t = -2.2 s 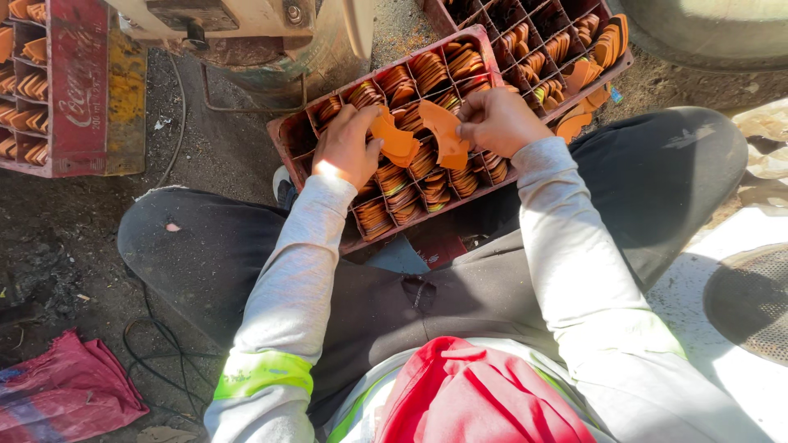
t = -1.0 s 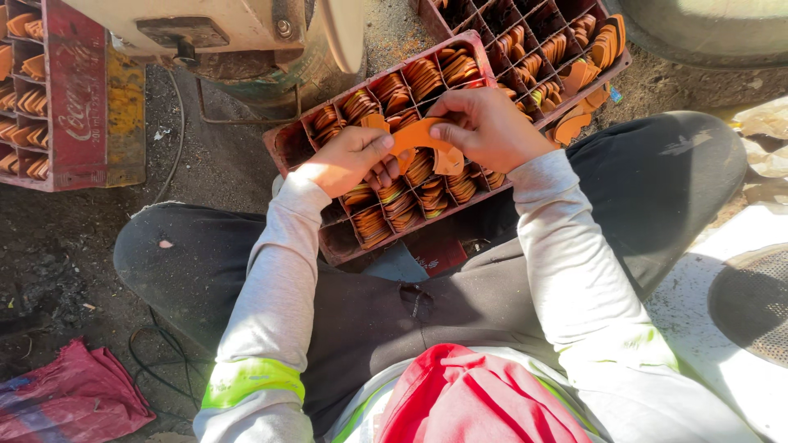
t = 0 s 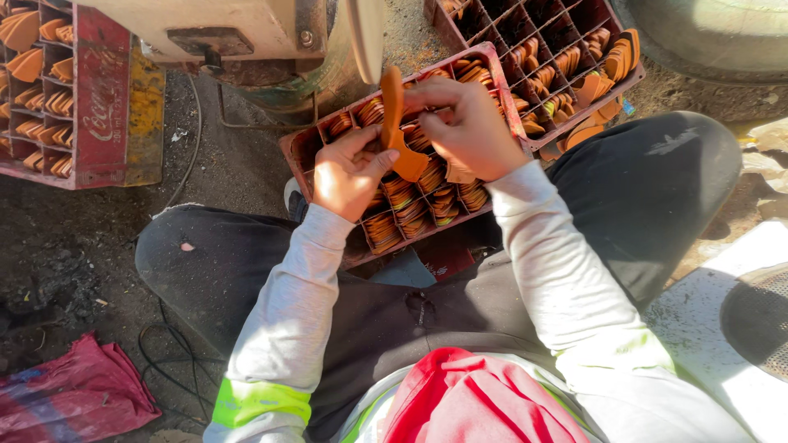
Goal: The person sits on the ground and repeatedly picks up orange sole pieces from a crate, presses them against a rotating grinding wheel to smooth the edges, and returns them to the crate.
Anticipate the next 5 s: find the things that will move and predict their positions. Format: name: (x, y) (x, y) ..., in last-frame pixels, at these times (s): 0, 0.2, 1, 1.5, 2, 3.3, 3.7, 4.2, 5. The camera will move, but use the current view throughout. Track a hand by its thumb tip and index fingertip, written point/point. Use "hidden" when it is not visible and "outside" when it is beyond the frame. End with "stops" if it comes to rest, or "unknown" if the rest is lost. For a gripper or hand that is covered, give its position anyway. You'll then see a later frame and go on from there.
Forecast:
curved orange sole piece: (392, 106) (400, 87) (399, 99) (378, 53) (400, 123) (391, 90) (388, 118) (450, 125) (458, 154)
curved orange sole piece: (409, 162) (409, 162) (409, 162) (409, 162) (409, 162) (409, 162) (409, 162) (409, 162) (387, 140)
left hand: (397, 150)/(388, 124) (403, 137)/(391, 109) (397, 145)/(387, 116) (383, 105)/(389, 94) (436, 177)/(414, 155) (398, 127)/(394, 104) (397, 148)/(390, 127) (412, 148)/(410, 142) (367, 137)/(368, 121)
right hand: (423, 116)/(397, 88) (424, 104)/(402, 73) (427, 116)/(404, 83) (410, 90)/(383, 36) (425, 136)/(413, 113) (420, 101)/(394, 82) (419, 132)/(393, 111) (458, 120)/(453, 108) (393, 173)/(400, 147)

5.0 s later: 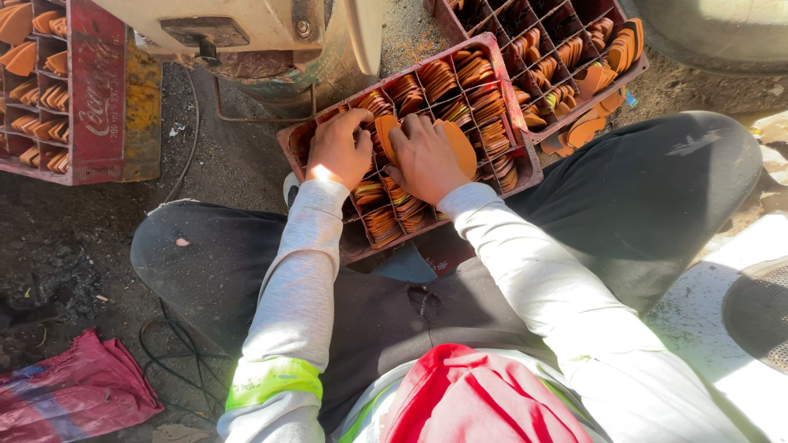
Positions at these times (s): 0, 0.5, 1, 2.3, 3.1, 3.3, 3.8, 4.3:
curved orange sole piece: (388, 134) (404, 90) (381, 46) (394, 121) (381, 42) (380, 47) (384, 51) (391, 101)
left hand: (367, 131)/(369, 115) (411, 140)/(403, 108) (393, 101)/(396, 81) (414, 159)/(400, 141) (389, 93)/(401, 90) (385, 101)/(398, 94) (394, 100)/(400, 89) (384, 133)/(370, 114)
right hand: (394, 168)/(400, 141) (402, 120)/(416, 84) (400, 73)/(381, 25) (410, 153)/(395, 126) (408, 61)/(386, 29) (406, 80)/(383, 36) (407, 88)/(390, 51) (430, 129)/(410, 120)

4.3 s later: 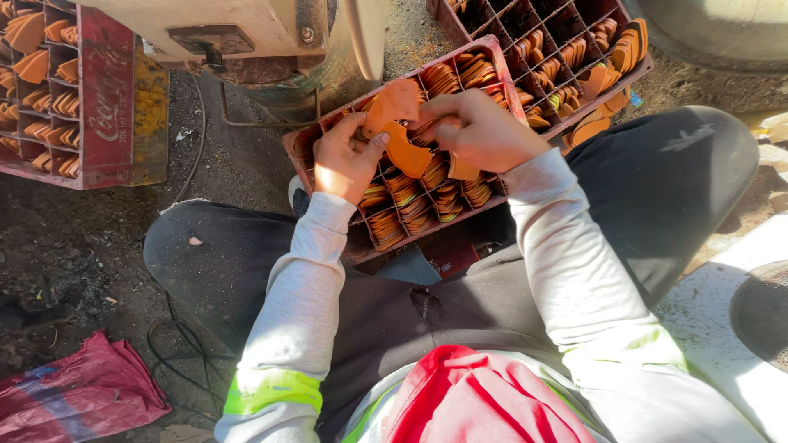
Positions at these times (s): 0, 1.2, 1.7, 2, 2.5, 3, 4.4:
curved orange sole piece: (394, 105) (459, 151) (460, 157) stops
curved orange sole piece: (408, 153) (411, 148) (403, 154) (426, 124) (416, 108) (480, 89) (450, 122)
left hand: (388, 135)/(374, 116) (384, 158)/(411, 131) (409, 170)/(409, 142) (409, 146)/(405, 124) (414, 134)/(381, 83) (413, 158)/(405, 126) (412, 129)/(417, 140)
right hand: (433, 131)/(413, 123) (462, 150)/(473, 133) (418, 172)/(424, 158) (437, 110)/(438, 112) (416, 133)/(422, 117) (482, 104)/(501, 94) (448, 129)/(464, 117)

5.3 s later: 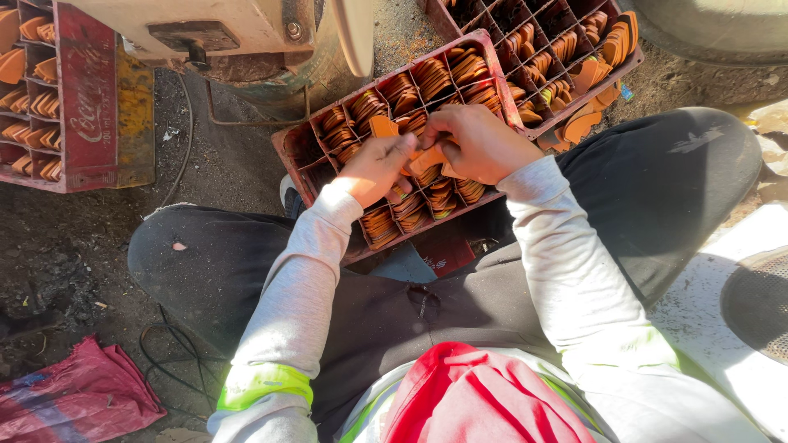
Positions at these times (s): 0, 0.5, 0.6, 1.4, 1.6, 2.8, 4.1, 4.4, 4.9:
curved orange sole piece: (425, 158) (399, 76) (388, 67) (393, 77) (373, 51) (392, 100) (398, 123) (388, 75) (376, 63)
left hand: (415, 138)/(422, 156) (406, 123)/(405, 103) (396, 116)/(400, 97) (396, 123)/(393, 95) (387, 103)/(392, 87) (397, 143)/(386, 116) (412, 156)/(376, 90) (396, 114)/(398, 90) (384, 109)/(394, 96)
right hand: (441, 147)/(431, 139) (407, 92)/(403, 54) (403, 88)/(393, 50) (402, 84)/(393, 64) (401, 67)/(381, 36) (431, 118)/(398, 91) (421, 107)/(412, 78) (410, 78)/(390, 54) (415, 95)/(380, 56)

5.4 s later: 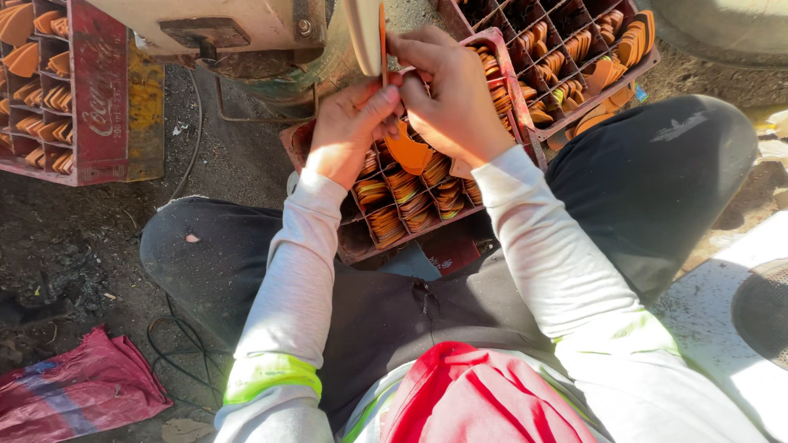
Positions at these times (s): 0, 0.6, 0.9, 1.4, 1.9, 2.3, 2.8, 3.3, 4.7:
curved orange sole piece: (383, 47) (396, 101) (386, 50) (396, 118) (420, 127) (419, 109) (459, 142) hidden hidden
stack of orange sole pieces: (461, 169) (461, 169) (461, 169) (461, 169) (461, 169) (461, 169) (461, 169) (443, 145) (421, 159)
left hand: (392, 93)/(405, 85) (408, 137)/(393, 109) (397, 96)/(404, 79) (400, 146)/(369, 107) (411, 157)/(397, 104) (405, 143)/(434, 140) (427, 153)/(421, 146) (431, 157)/(423, 146) (380, 121)/(390, 111)
right hand: (415, 77)/(388, 39) (433, 118)/(411, 105) (409, 81)/(384, 43) (442, 111)/(423, 97) (446, 96)/(425, 93) (448, 100)/(434, 99) (463, 130)/(471, 116) (450, 145)/(461, 125) (389, 161)/(402, 125)

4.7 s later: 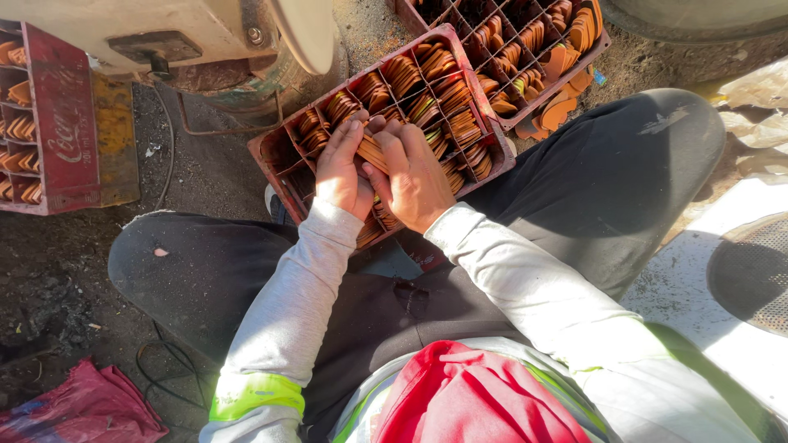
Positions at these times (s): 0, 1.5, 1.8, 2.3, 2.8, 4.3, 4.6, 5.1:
stack of orange sole pieces: (373, 151) outside (478, 27) (463, 50) (458, 57) (456, 64) (460, 63) hidden
left hand: (354, 127)/(363, 116) (325, 203)/(323, 189) (329, 207)/(322, 192) (342, 217)/(336, 204) (339, 233)/(332, 214) (340, 258)/(332, 221) (342, 253)/(337, 226) (337, 207)/(331, 185)
right hand: (365, 165)/(375, 128) (446, 17)/outside (452, 70)/(463, 46) (458, 91)/(458, 73) (455, 91)/(450, 89) (460, 87)/(455, 82) (464, 87)/(462, 86) (455, 7)/(455, 8)

